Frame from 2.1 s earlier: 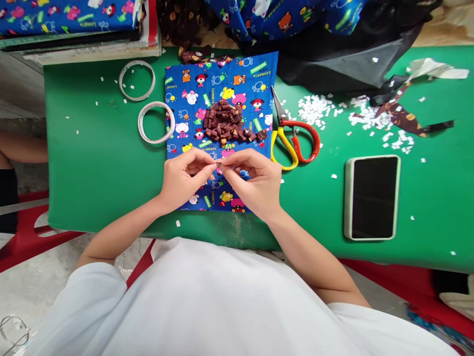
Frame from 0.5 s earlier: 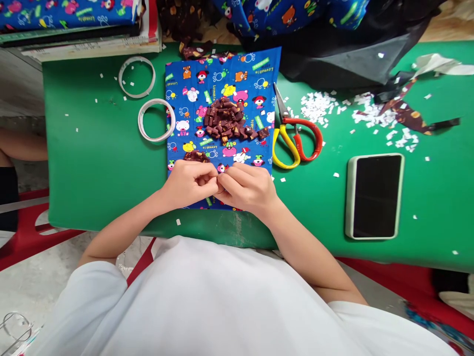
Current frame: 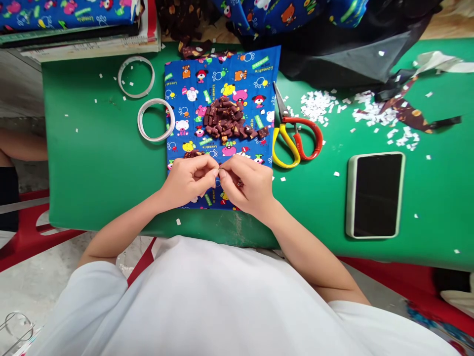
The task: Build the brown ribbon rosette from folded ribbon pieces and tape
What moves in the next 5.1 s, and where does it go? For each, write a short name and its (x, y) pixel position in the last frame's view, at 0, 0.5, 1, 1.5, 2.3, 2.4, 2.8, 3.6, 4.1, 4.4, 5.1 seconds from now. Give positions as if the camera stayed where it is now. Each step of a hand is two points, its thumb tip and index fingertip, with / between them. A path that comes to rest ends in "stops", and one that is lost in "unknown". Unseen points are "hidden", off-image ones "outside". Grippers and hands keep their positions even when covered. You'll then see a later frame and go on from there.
folded brown ribbon piece: (219, 170) (222, 167) (223, 169) (222, 170) (222, 171) (222, 172) (221, 174) (221, 160) (213, 162) (214, 161) (202, 159)
left hand: (220, 173)/(215, 180) (227, 173)/(213, 178) (219, 173)/(219, 174) (217, 173)/(219, 176) (217, 175)/(218, 181) (217, 175)/(217, 182) (217, 177)/(217, 184) (188, 142)/(187, 156) (179, 133)/(185, 142) (187, 142)/(188, 145) (199, 158)/(197, 160)
right hand: (222, 172)/(222, 182) (222, 168)/(229, 180) (225, 171)/(227, 181) (225, 174)/(227, 184) (225, 176)/(227, 187) (224, 177)/(226, 188) (224, 179)/(230, 190) (223, 164)/(225, 168) (219, 168)/(216, 166) (216, 163)/(219, 165) (203, 164)/(206, 158)

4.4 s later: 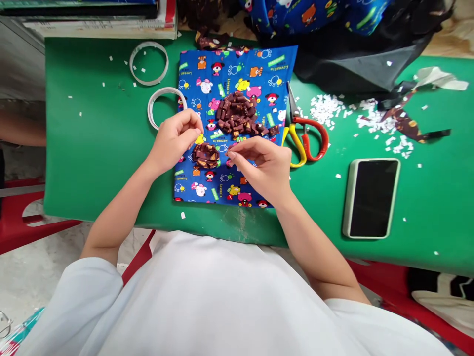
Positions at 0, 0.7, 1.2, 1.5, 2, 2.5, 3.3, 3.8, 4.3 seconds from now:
white tape roll: (167, 110) (167, 110) (167, 110) (167, 110) (167, 110) (167, 110) (168, 107) (181, 91) (204, 95)
red and yellow scissors: (295, 123) (295, 123) (295, 123) (295, 123) (295, 123) (295, 123) (295, 123) (297, 122) (306, 118)
folded brown ribbon piece: (226, 153) (214, 150) (210, 148) (211, 151) (210, 153) (208, 153) hidden hidden hidden
left hand: (199, 132)/(199, 136) (211, 149)/(207, 152) (207, 149)/(204, 153) (205, 149)/(203, 151) (204, 149)/(202, 153) (202, 150)/(201, 153) (195, 119)/(176, 123) (192, 110)/(182, 120) (210, 130)/(204, 106)
right hand: (228, 155)/(231, 157) (215, 156)/(218, 150) (219, 154)/(225, 151) (222, 155)/(223, 153) (217, 168)/(213, 171) (213, 167)/(208, 169) (304, 122)/(301, 121) (295, 148)/(303, 138) (283, 124)/(316, 132)

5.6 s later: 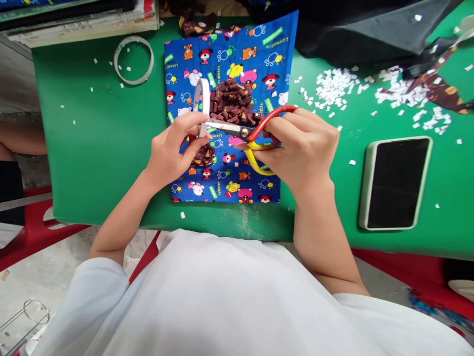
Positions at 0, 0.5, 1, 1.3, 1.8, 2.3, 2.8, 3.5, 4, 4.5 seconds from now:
white tape roll: (201, 107) (202, 107) (180, 83) (166, 100) stops
red and yellow scissors: (248, 134) (250, 136) (280, 114) (296, 102) (292, 105) stops
folded brown ribbon piece: hidden hidden hidden hidden hidden (270, 119) (234, 144) (224, 154) (232, 144) (228, 148)
left hand: (206, 142)/(208, 119) (205, 144)/(210, 122) (187, 130)/(193, 115) (180, 123)/(182, 110) (194, 134)/(196, 130) (203, 143)/(212, 143) (225, 158)/(222, 147) (227, 161)/(218, 147) (226, 153)/(219, 153) (223, 155)/(221, 155)
right hand: (237, 138)/(263, 146) (245, 129)/(271, 146) unknown

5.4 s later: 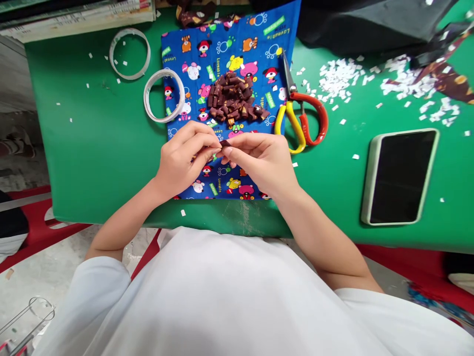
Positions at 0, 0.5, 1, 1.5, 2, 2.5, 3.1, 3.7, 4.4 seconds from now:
folded brown ribbon piece: (224, 144) (222, 148) (221, 151) (220, 148) (222, 151) (223, 162) (226, 158) stops
left hand: (219, 146)/(218, 149) (215, 148)/(217, 153) (217, 148)/(213, 149) (217, 150)/(214, 156) (215, 156)/(214, 163) (214, 162)/(216, 168) (226, 159)/(218, 170) (226, 157)/(212, 167) (222, 162)/(218, 170)
right hand: (216, 152)/(222, 153) (211, 159)/(220, 154) (220, 159)/(221, 163) (221, 151)/(225, 156) (224, 155)/(223, 162) (215, 161)/(225, 170) (228, 161)/(227, 168) (223, 163)/(230, 171) (225, 164)/(241, 173)

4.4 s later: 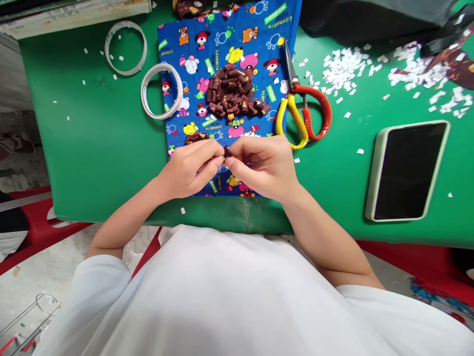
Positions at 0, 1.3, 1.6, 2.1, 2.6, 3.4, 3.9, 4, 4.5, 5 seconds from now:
folded brown ribbon piece: (227, 152) (227, 155) (228, 154) (228, 150) (225, 146) (224, 149) (221, 146) (220, 145) (215, 145) (216, 151)
left hand: (221, 159)/(217, 167) (222, 161)/(216, 171) (221, 160)/(215, 171) (229, 202)/(211, 205) (224, 201)/(239, 215) (220, 147)/(218, 145) (217, 147)/(214, 148) (216, 146)/(213, 146) (210, 144)/(211, 141) (211, 150)/(214, 146)
right hand: (224, 161)/(241, 170) (227, 167)/(244, 171) (227, 167)/(245, 171) (231, 156)/(247, 165) (229, 153)/(241, 163) (224, 151)/(228, 161) (218, 150)/(224, 159) (217, 152)/(221, 157) (221, 152)/(220, 152) (222, 149)/(217, 149)

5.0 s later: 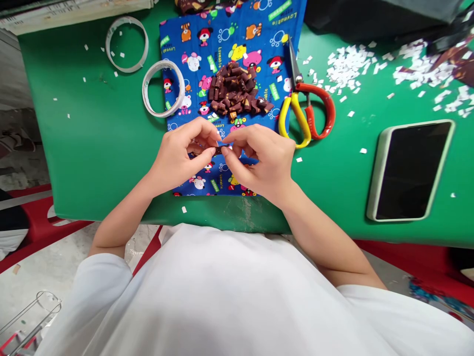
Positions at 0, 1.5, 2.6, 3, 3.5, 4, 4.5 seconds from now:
white tape roll: (164, 88) (164, 88) (164, 88) (163, 87) (182, 74) (184, 81) (185, 86)
red and yellow scissors: (299, 91) (299, 91) (299, 91) (299, 91) (299, 89) (287, 99) (249, 124)
folded brown ribbon piece: (218, 149) (208, 144) (202, 145) hidden hidden hidden hidden
left hand: (213, 149)/(217, 145) (202, 137)/(212, 138) (186, 116)/(182, 101) (173, 110)/(175, 97) (185, 112)/(182, 84) (189, 117)/(186, 87) (196, 122)/(195, 103)
right hand: (224, 148)/(219, 148) (215, 154)/(209, 149) (210, 155)/(203, 146) (255, 121)/(249, 115) (288, 110)/(296, 104) (273, 113)/(286, 112) (236, 134)/(253, 126)

